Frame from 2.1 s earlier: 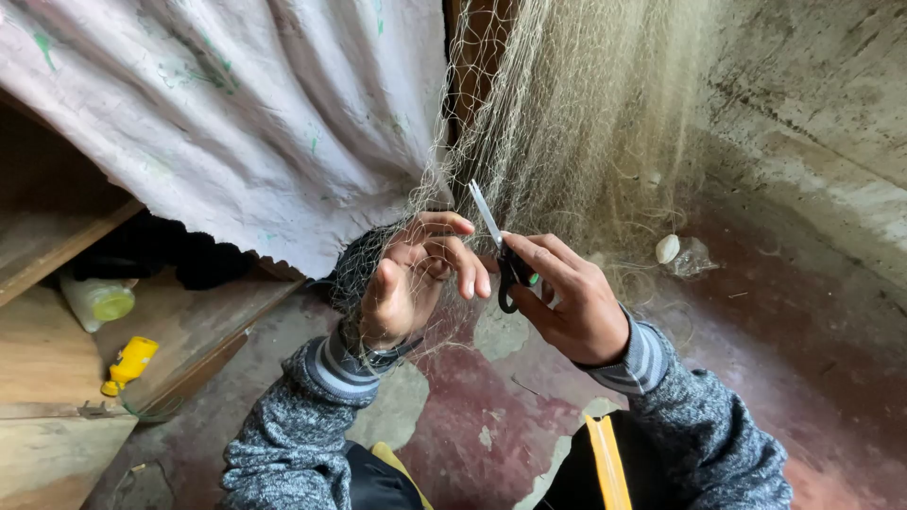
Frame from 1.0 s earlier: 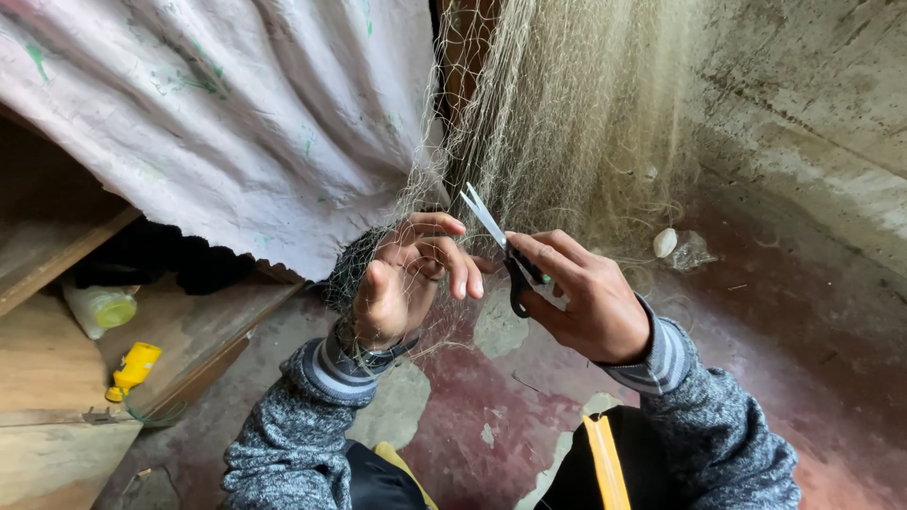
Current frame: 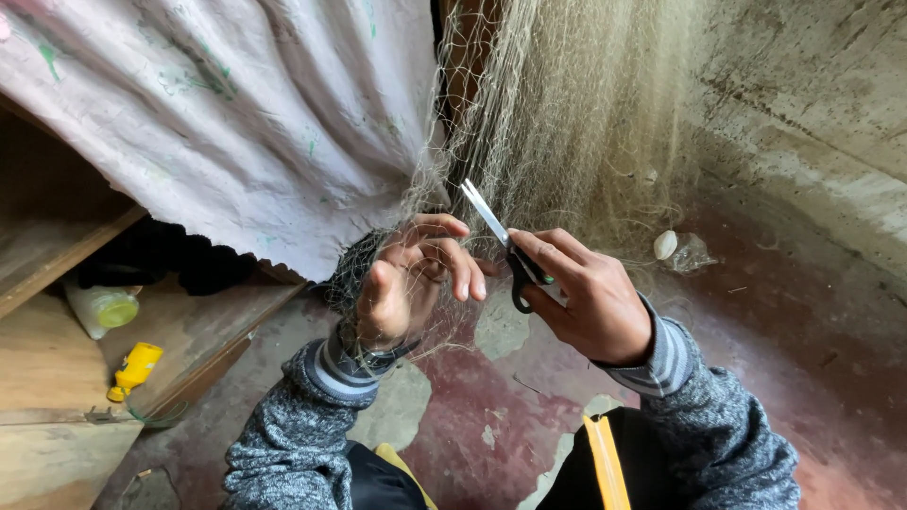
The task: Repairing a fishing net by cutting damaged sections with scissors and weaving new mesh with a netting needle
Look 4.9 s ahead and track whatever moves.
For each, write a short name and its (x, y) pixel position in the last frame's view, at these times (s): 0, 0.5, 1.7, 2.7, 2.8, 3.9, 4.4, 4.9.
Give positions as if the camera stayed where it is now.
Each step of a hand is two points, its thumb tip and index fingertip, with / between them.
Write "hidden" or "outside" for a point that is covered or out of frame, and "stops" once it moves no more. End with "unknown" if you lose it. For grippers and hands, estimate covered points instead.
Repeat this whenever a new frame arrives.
black-handled scissors: (506, 244) (508, 248) (502, 241) (559, 278) (617, 291) (603, 380) stops
yellow-orange netting needle: (607, 462) (607, 462) (607, 462) (607, 462) (607, 462) (621, 424) (516, 218) (501, 177)
pale nylon fishing net: (560, 127) (567, 130) (557, 124) (562, 127) (561, 128) (521, 158) (490, 152) (484, 153)
left hand: (371, 268)/(462, 227) (359, 256)/(454, 220) (368, 266)/(464, 230) (354, 255)/(449, 220) (351, 254)/(442, 225) (310, 222)/(389, 227) (348, 212)/(406, 213) (387, 216)/(414, 210)
right hand: (524, 285)/(511, 237) (523, 297)/(516, 243) (510, 283)/(505, 233) (579, 325)/(561, 269) (625, 334)/(621, 285) (575, 473)/(547, 452) (503, 216)/(492, 217) (476, 181)/(476, 188)

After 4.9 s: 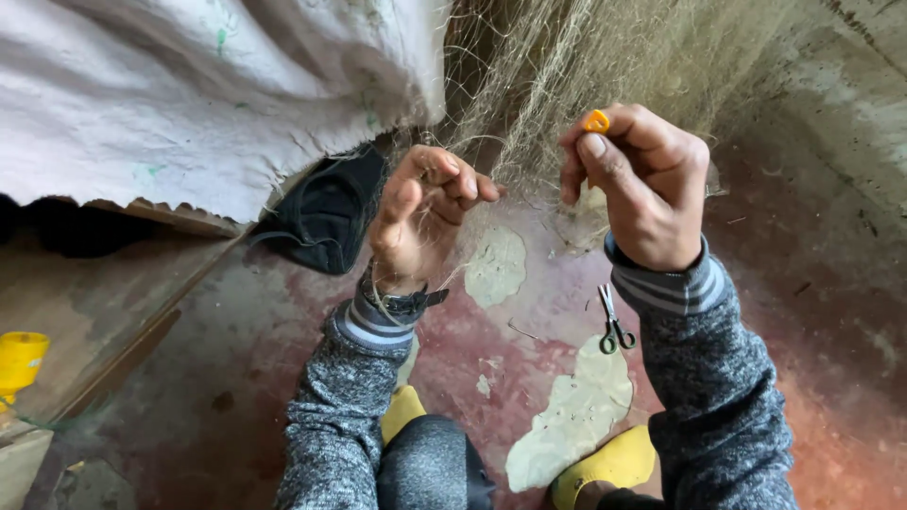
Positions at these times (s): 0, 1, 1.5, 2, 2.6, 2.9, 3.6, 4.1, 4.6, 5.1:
yellow-orange netting needle: (597, 123) (579, 143) (656, 90) (660, 85) (639, 111) (640, 120) (605, 157) (617, 202) (608, 221) (650, 146)
pale nylon fishing net: (581, 82) (654, 74) (664, 51) (640, 53) (659, 57) (658, 59) (685, 76) (658, 87) (673, 84) (672, 73)
left hand: (408, 185)/(448, 172) (453, 210)/(480, 186) (405, 229)/(479, 235) (486, 262)/(509, 222) (424, 229)/(518, 250) (448, 263)/(513, 253) (455, 266)/(526, 262) (475, 276)/(513, 255) (512, 280)/(539, 259) (447, 257)/(480, 262)
right hand: (581, 140)/(575, 150) (596, 169)/(577, 170) (702, 123)/(664, 132) (710, 115)/(660, 128) (679, 144)/(643, 152) (676, 160)/(642, 168) (626, 194)/(609, 194) (626, 239)/(612, 232) (623, 262)/(608, 258) (674, 189)/(646, 197)

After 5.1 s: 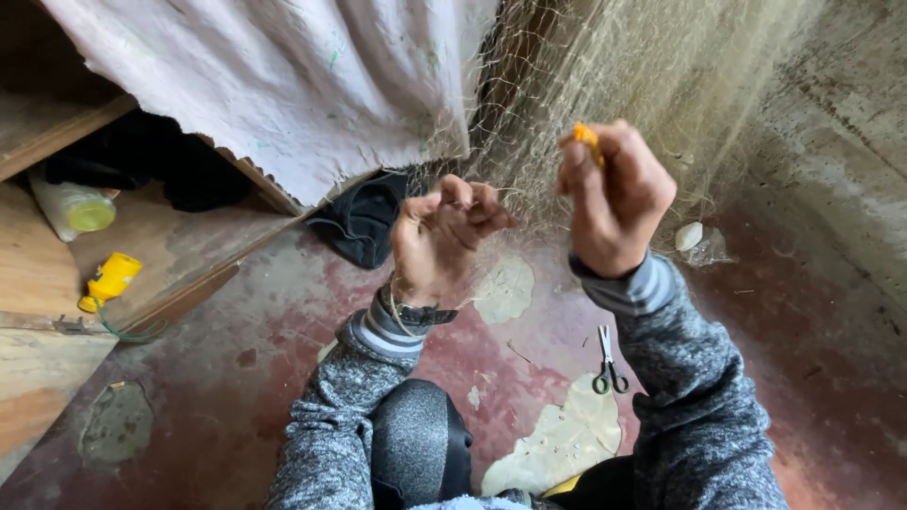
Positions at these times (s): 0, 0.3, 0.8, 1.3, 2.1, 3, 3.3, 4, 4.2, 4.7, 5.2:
yellow-orange netting needle: (587, 140) (570, 153) (623, 127) (644, 143) (579, 143) (623, 145) (655, 156) (625, 166) (627, 154) (636, 133) (671, 111)
pale nylon fishing net: (592, 88) (608, 86) (652, 68) (664, 83) (658, 91) (717, 97) (729, 99) (716, 99) (701, 90) (687, 80) (695, 79)
left hand: (440, 197)/(461, 202) (473, 210)/(468, 194) (485, 198)/(495, 157) (496, 204)/(501, 173) (426, 186)/(481, 190) (478, 130)/(564, 136) (549, 120)/(557, 130) (519, 143)/(539, 161) (489, 130)/(509, 149) (403, 116)/(493, 105) (510, 139)/(524, 148)
right hand: (573, 143)/(563, 154) (558, 152)/(542, 153) (611, 124)/(600, 131) (630, 141)/(612, 146) (572, 152)/(558, 165) (612, 160)/(594, 160) (642, 168)/(626, 178) (617, 176)/(597, 194) (623, 150)/(598, 162) (631, 141)/(623, 158) (666, 123)/(657, 141)

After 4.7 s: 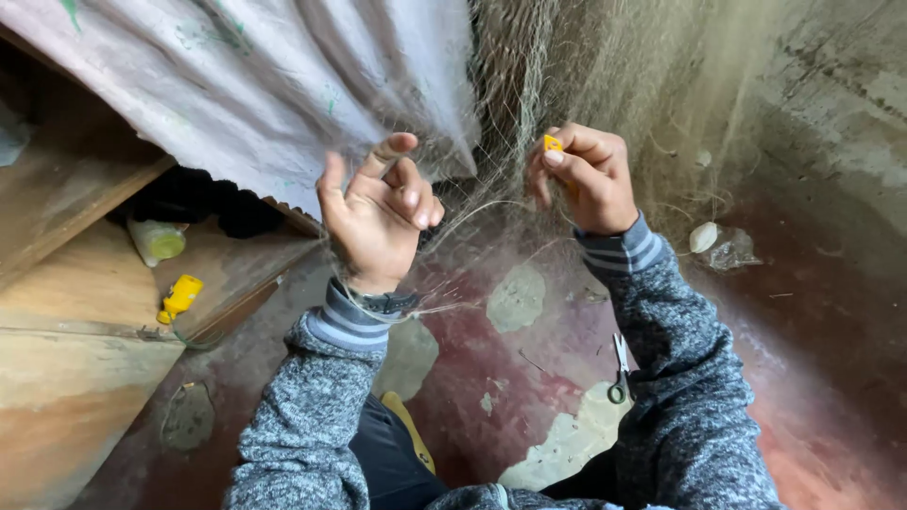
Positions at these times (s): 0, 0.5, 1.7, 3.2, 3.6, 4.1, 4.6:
yellow-orange netting needle: (554, 149) (597, 125) (624, 150) (596, 160) (586, 162) (601, 162) (601, 169)
pale nylon fishing net: (581, 99) (601, 95) (625, 68) (597, 101) (596, 102) (611, 110) (605, 118)
left hand: (334, 155)/(411, 139) (431, 165)/(449, 171) (500, 209)/(511, 226) (413, 169)/(426, 176) (412, 169)/(426, 179) (443, 179)/(450, 176) (472, 185)/(482, 176)
right hand: (548, 157)/(548, 172) (593, 136)/(589, 153) (616, 143)/(596, 148) (583, 153)/(578, 169) (573, 164)/(572, 179) (594, 168)/(592, 184) (598, 181)/(594, 192)

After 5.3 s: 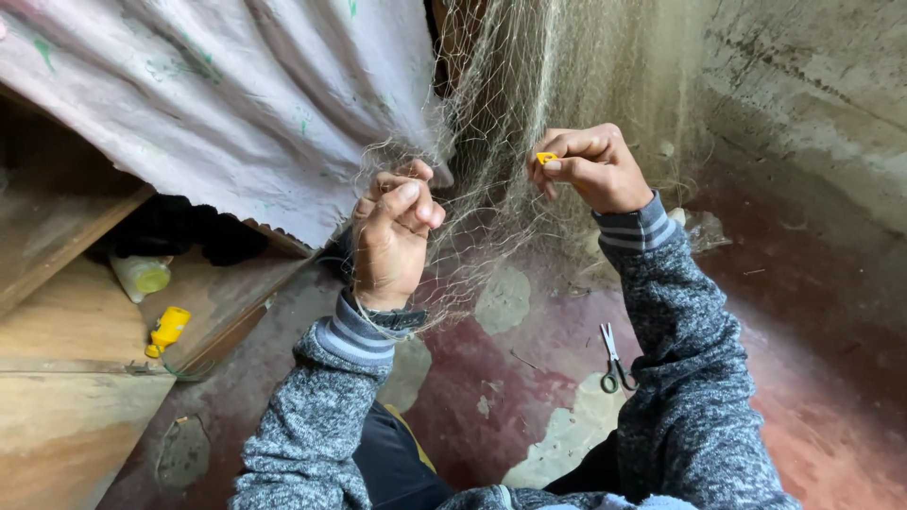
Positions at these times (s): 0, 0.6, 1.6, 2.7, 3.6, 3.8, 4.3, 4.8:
yellow-orange netting needle: (546, 159) (545, 160) (556, 160) (518, 134) (573, 84) (576, 86) (506, 145) (483, 161)
pale nylon fishing net: (550, 106) (548, 108) (555, 106) (539, 77) (527, 141) (526, 141) (544, 91) (557, 103)
left hand: (411, 186)/(412, 190) (405, 170)/(404, 169) (414, 172)/(420, 180) (469, 201)/(479, 189) (449, 198)/(453, 204) (449, 200)/(453, 203) (428, 193)/(433, 194) (425, 193)/(430, 194)
right hand: (548, 169)/(549, 182) (545, 172)/(546, 185) (556, 170)/(554, 184) (513, 142)/(503, 155) (566, 83)/(544, 97) (568, 85)/(550, 98) (511, 152)/(501, 153) (487, 159)/(465, 160)

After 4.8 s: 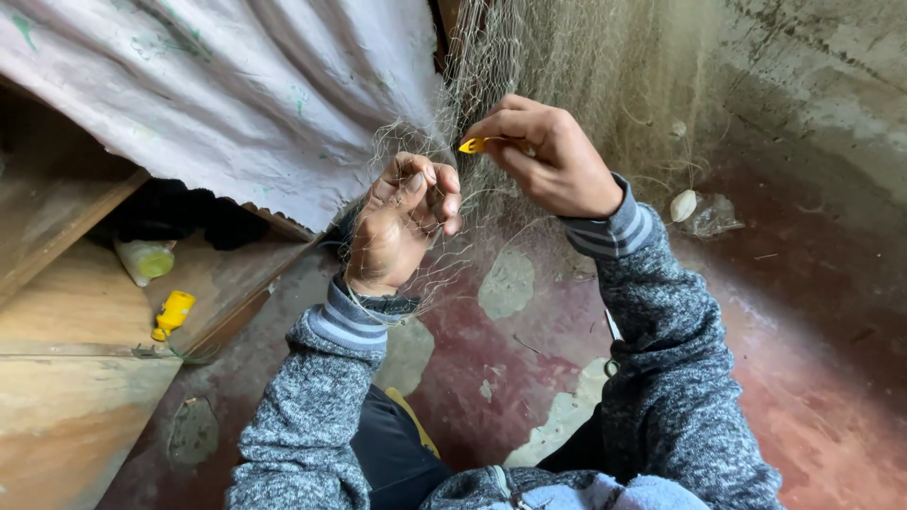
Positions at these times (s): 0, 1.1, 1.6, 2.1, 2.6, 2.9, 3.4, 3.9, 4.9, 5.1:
yellow-orange netting needle: (482, 144) (465, 159) (460, 158) (463, 172) (544, 124) (567, 111) (454, 200) (463, 176) (521, 174) (537, 156)
left hand: (420, 179)/(426, 179) (435, 189)/(440, 190) (432, 185)/(442, 181) (424, 171)/(436, 169) (405, 162)/(418, 164) (423, 166)/(435, 169) (430, 170)/(442, 168) (442, 180)/(455, 180) (441, 177)/(453, 180) (434, 172)/(447, 181)
right hand: (486, 142)/(463, 143) (479, 149)/(486, 134) (465, 153)/(462, 139) (487, 169)/(464, 157) (552, 135)/(528, 113) (580, 119)/(570, 101) (466, 205)/(449, 176) (481, 179)/(474, 160) (513, 181)/(502, 165) (553, 151)/(541, 138)

